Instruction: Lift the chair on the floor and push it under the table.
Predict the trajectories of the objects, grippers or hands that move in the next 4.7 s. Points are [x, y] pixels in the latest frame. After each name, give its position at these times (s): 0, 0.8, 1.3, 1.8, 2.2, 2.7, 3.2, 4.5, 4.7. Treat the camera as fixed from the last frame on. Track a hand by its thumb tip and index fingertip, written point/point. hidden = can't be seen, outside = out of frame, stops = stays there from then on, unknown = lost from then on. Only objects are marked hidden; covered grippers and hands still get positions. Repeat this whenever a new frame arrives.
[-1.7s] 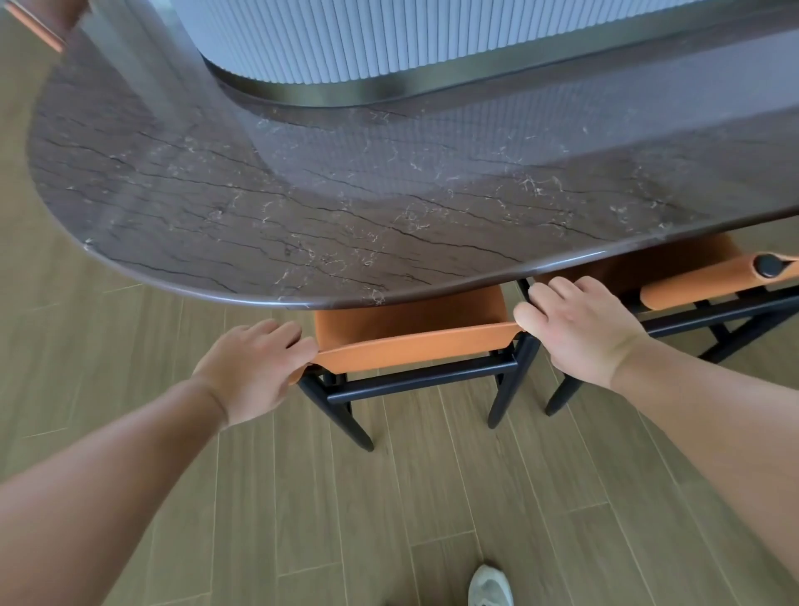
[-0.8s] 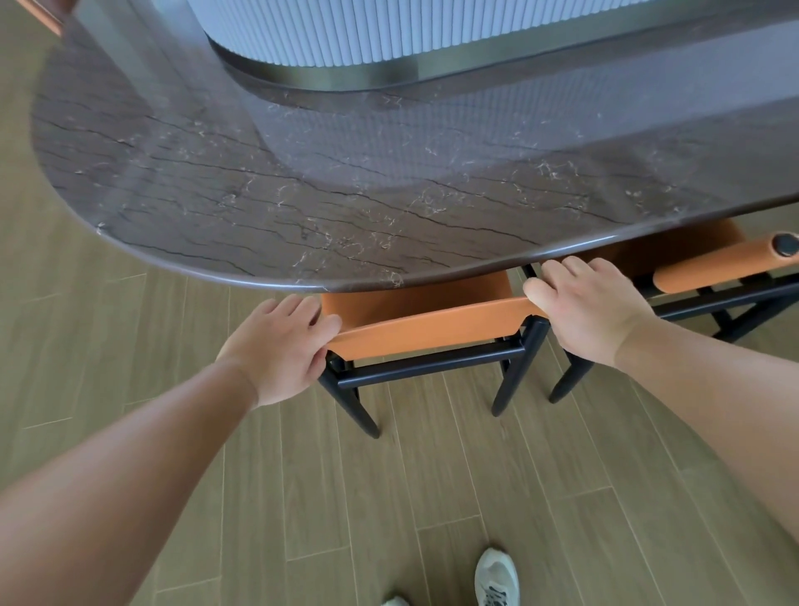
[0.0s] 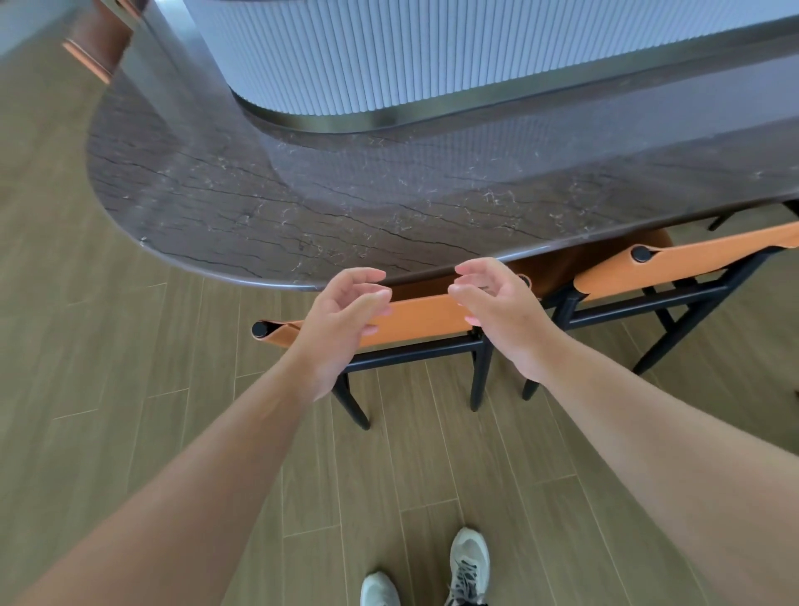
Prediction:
left hand: [385, 292]/[388, 275] [360, 528]/[398, 457] outside unknown
right hand: [451, 282]/[453, 264] [524, 519]/[527, 449] outside unknown

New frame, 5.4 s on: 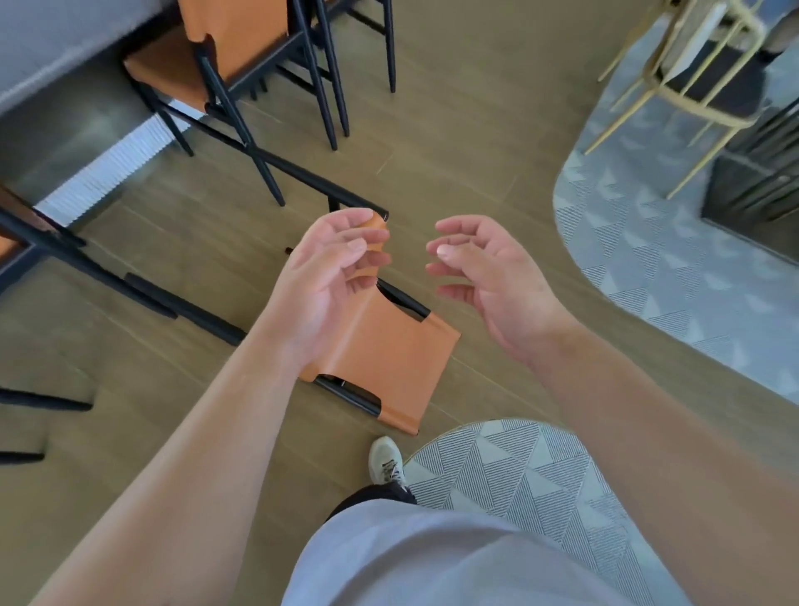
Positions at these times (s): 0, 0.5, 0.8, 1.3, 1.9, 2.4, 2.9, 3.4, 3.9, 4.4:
left hand: [360, 243]/[371, 217] [289, 205]/[297, 178] [315, 194]/[312, 172] [435, 169]/[419, 155] [397, 238]/[379, 227] [369, 285]/[357, 270] [391, 321]/[385, 315] [394, 361]/[393, 358] [434, 390]/[411, 374] [431, 401]/[421, 374]
right hand: [441, 247]/[436, 229] [370, 186]/[360, 173] [386, 163]/[371, 156] [464, 131]/[436, 132] [420, 201]/[398, 199] [401, 254]/[385, 253] [403, 305]/[395, 303] [412, 349]/[407, 346] [440, 368]/[420, 358] [443, 376]/[417, 366]

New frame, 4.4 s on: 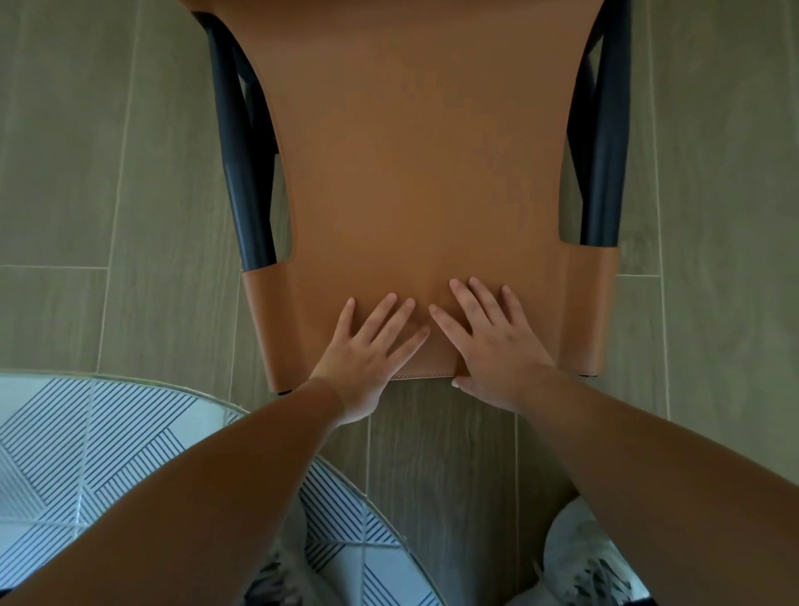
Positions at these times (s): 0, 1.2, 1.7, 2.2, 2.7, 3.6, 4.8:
orange leather chair with black frame: [418, 150] [423, 138] outside hidden hidden hidden hidden
left hand: [379, 385]/[422, 322] [375, 384]/[419, 319] [236, 266]/[380, 3] unknown
right hand: [454, 381]/[437, 302] [464, 374]/[418, 310] [651, 191]/outside unknown

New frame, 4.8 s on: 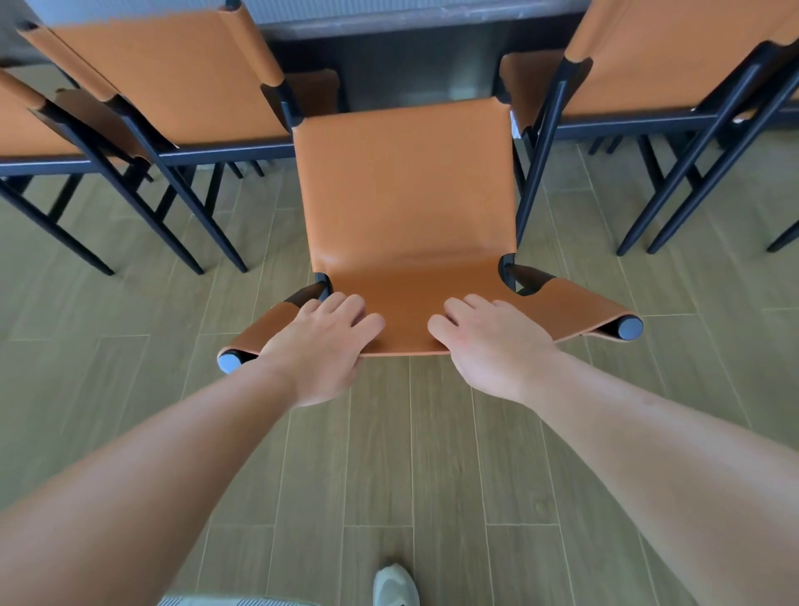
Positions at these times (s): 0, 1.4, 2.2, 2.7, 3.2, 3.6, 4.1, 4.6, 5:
orange leather chair with black frame: [412, 250] [416, 148] [419, 128] [413, 126] [410, 129] [409, 124] [419, 112] [431, 89] [419, 91]
left hand: [353, 353]/[368, 332] [357, 212]/[358, 197] [354, 194]/[353, 183] [333, 183]/[338, 173] [292, 179]/[296, 166] [264, 183]/[287, 170] [276, 156]/[299, 143] [296, 126]/[320, 103] [288, 134]/[301, 116]
right hand: [466, 340]/[445, 333] [445, 203]/[428, 191] [457, 179]/[427, 172] [486, 165]/[455, 156] [523, 163]/[488, 152] [547, 156]/[503, 141] [577, 145]/[536, 137] [570, 115]/[540, 103] [551, 113]/[518, 108]

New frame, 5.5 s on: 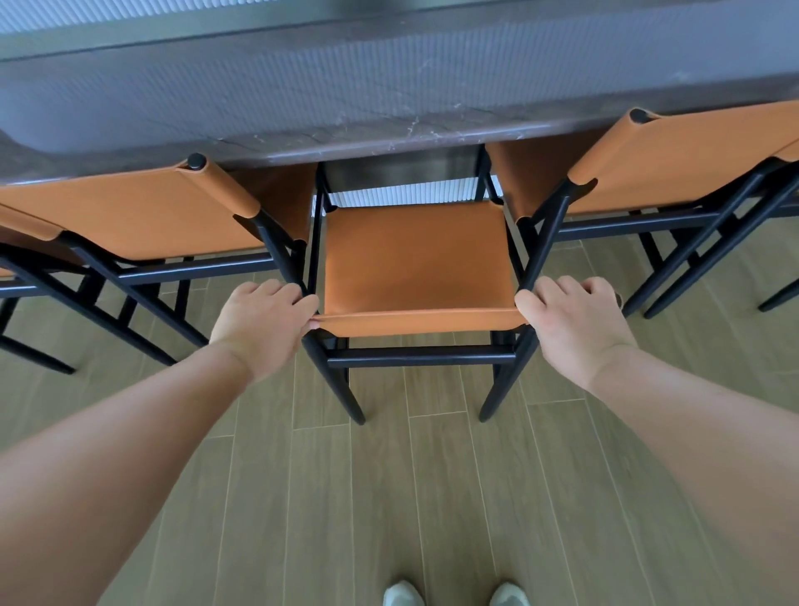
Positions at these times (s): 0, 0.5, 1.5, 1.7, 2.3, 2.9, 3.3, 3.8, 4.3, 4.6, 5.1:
orange leather chair with black frame: [418, 294] [425, 235] [455, 149] [455, 134] [433, 118] [400, 112] [416, 126] [441, 127] [432, 129] [421, 133] [427, 141]
left hand: [313, 322]/[302, 318] [309, 240]/[313, 228] [357, 162]/[346, 148] [356, 153]/[349, 132] [333, 127]/[327, 101] [316, 108]/[299, 88] [322, 142]/[309, 122] [358, 132]/[344, 123] [352, 120]/[335, 127] [328, 141]/[321, 127] [333, 145]/[327, 141]
right hand: [562, 323]/[534, 311] [554, 237]/[531, 208] [564, 136]/[543, 108] [569, 119]/[547, 95] [555, 106]/[530, 85] [517, 94]/[498, 86] [532, 99]/[510, 97] [554, 112]/[535, 92] [544, 121]/[521, 102] [533, 118]/[511, 101] [536, 135]/[516, 118]

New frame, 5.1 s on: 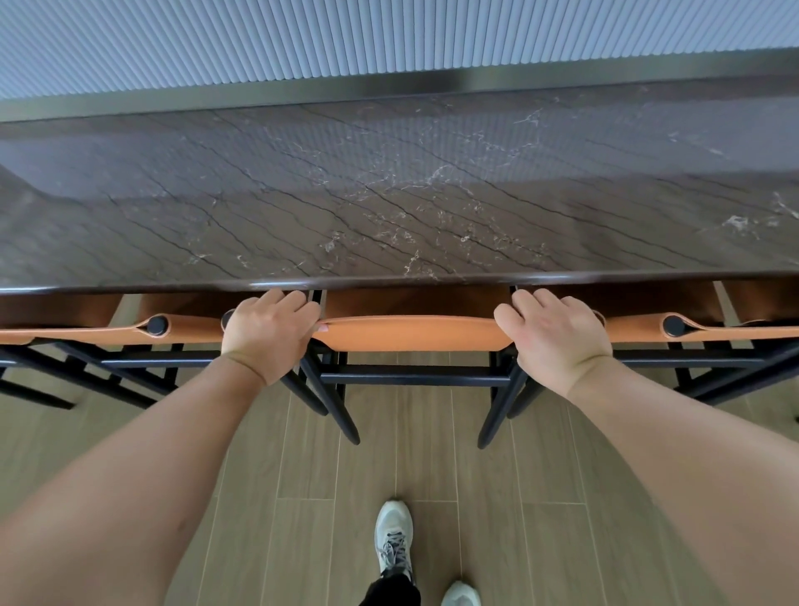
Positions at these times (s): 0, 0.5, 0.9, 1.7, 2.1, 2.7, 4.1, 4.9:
orange leather chair with black frame: [412, 334] [428, 337] [402, 333] [418, 325] [410, 327] [417, 329] [413, 324] [468, 322]
left hand: [307, 322]/[297, 326] [330, 332]/[319, 334] [307, 316]/[294, 321] [307, 328]/[322, 314] [302, 333]/[313, 320] [309, 336]/[322, 322] [533, 336]/[534, 312] [571, 359]/[583, 331]
right hand: [543, 336]/[520, 318] [561, 338]/[539, 321] [520, 329]/[504, 328] [546, 327]/[523, 314] [535, 331]/[513, 321] [544, 339]/[523, 323] [571, 347]/[554, 318] [691, 350]/[653, 323]

